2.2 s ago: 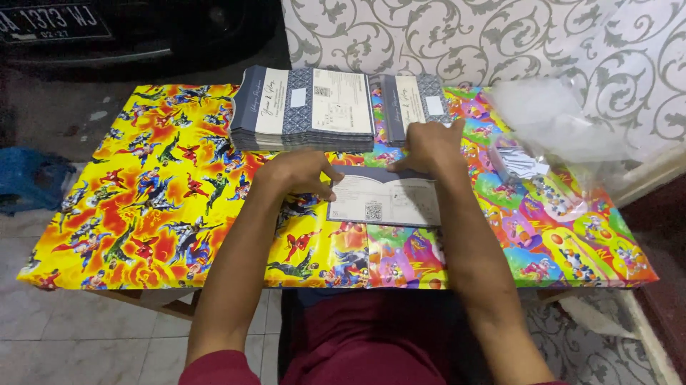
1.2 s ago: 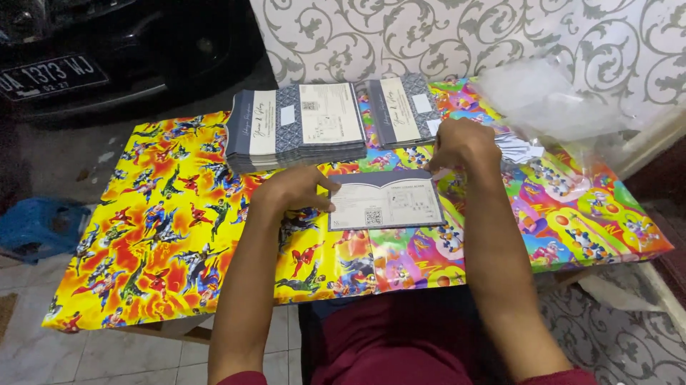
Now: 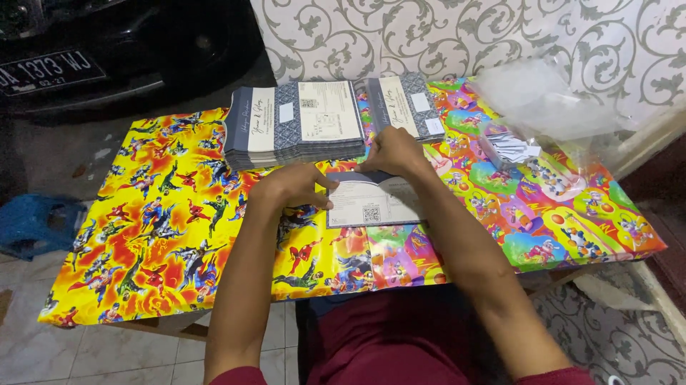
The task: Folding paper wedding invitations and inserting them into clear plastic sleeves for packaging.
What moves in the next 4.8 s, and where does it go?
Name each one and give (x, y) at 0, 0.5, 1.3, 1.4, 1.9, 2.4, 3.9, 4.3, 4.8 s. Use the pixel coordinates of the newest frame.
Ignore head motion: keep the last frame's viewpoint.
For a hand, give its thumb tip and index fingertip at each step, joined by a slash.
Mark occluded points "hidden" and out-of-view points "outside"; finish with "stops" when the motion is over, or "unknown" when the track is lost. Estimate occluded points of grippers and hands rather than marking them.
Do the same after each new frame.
navy and cream wedding invitation: (377, 200) (380, 200) (378, 200) (378, 200) (380, 198) (383, 198) (379, 171) (377, 149) (376, 168)
left hand: (331, 206)/(334, 187) (330, 207)/(333, 187) (329, 205)/(333, 187) (330, 206)/(333, 188) (330, 206)/(333, 188) (332, 207)/(335, 187) (338, 156)/(335, 145) (338, 147)/(329, 147) (346, 190)/(336, 183)
right hand: (358, 169)/(372, 167) (329, 173)/(345, 170) (361, 174)/(384, 160) (368, 174)/(389, 161) (401, 172)/(417, 160) (421, 169)/(433, 159) (412, 147)/(411, 135) (406, 137)/(413, 126) (415, 180)/(414, 174)

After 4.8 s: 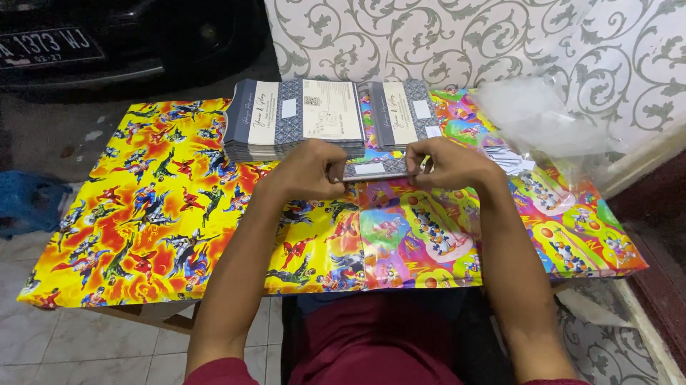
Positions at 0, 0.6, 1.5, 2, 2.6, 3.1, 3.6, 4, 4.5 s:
navy and cream wedding invitation: (376, 169) (373, 183) stops
left hand: (345, 189)/(336, 180) (345, 216)/(342, 200) (335, 199)/(336, 173) stops
right hand: (413, 184)/(413, 178) (413, 216)/(407, 193) (431, 212)/(432, 199) (430, 212)/(431, 198) (433, 211)/(437, 197) (433, 212)/(439, 197) (424, 212)/(428, 202) (414, 214)/(420, 206) (388, 209)/(395, 203)

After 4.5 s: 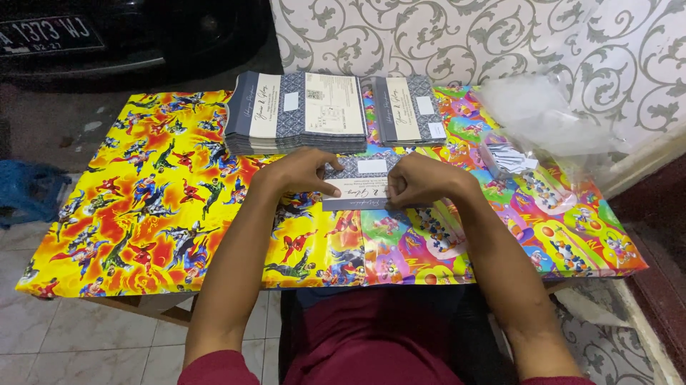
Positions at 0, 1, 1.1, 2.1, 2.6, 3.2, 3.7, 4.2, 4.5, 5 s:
navy and cream wedding invitation: (373, 182) (377, 183) (376, 183) (376, 183) (376, 185) (375, 210) stops
left hand: (337, 194)/(337, 168) (336, 193)/(338, 169) (336, 193)/(339, 169) (335, 195)/(337, 169) (335, 194)/(338, 171) (334, 208)/(347, 186) (331, 206)/(342, 184) (332, 203)/(332, 181) stops
right hand: (389, 205)/(396, 200) (323, 206)/(356, 204) (325, 206)/(357, 205) (438, 205)/(447, 186) (429, 201)/(442, 185) (433, 193)/(439, 187) (419, 186)/(427, 183) (364, 178)/(379, 176) (341, 166)/(362, 175) (336, 166)/(367, 172)

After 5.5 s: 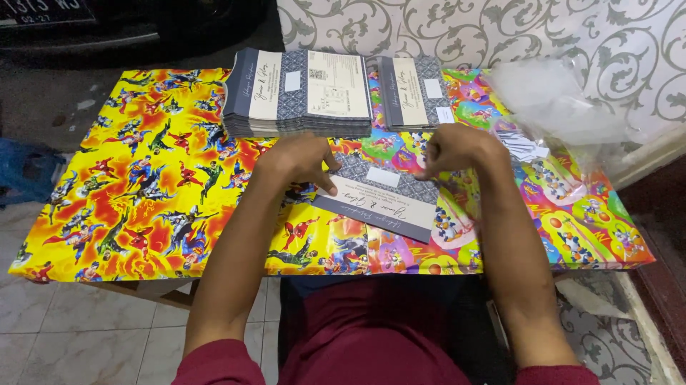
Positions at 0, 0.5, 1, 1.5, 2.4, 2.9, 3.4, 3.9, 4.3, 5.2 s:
navy and cream wedding invitation: (378, 197) (378, 195) (359, 164) (296, 123) (302, 130) stops
clear plastic sleeve: hidden hidden hidden (537, 96) (426, 91) (386, 96) (395, 94) (384, 97) (379, 95) (368, 91)
left hand: (335, 190)/(337, 167) (345, 177)/(335, 170) (352, 145)/(354, 130) (285, 107)/(266, 84) (318, 91)/(299, 74) (345, 106)/(345, 99) (340, 108)/(339, 98) (334, 99)/(335, 92) (322, 82)/(331, 85) (305, 69)/(310, 73)
right hand: (424, 179)/(434, 172) (425, 195)/(430, 180) (435, 105)/(437, 97) (536, 121)/(548, 126) (446, 96)/(459, 74) (412, 115)/(428, 91) (452, 79)/(439, 95) (446, 87)/(436, 82) (439, 87)/(435, 87) (447, 75)/(448, 72)

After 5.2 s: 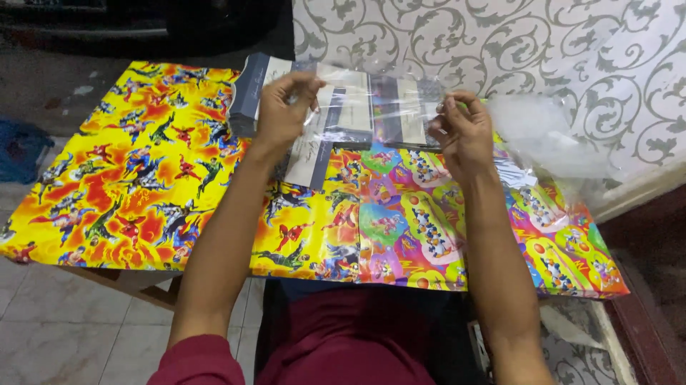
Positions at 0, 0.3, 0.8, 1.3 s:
right hand: (450, 99)/(451, 96) (448, 102)/(446, 91) (419, 115)/(415, 104) (421, 123)/(418, 113)

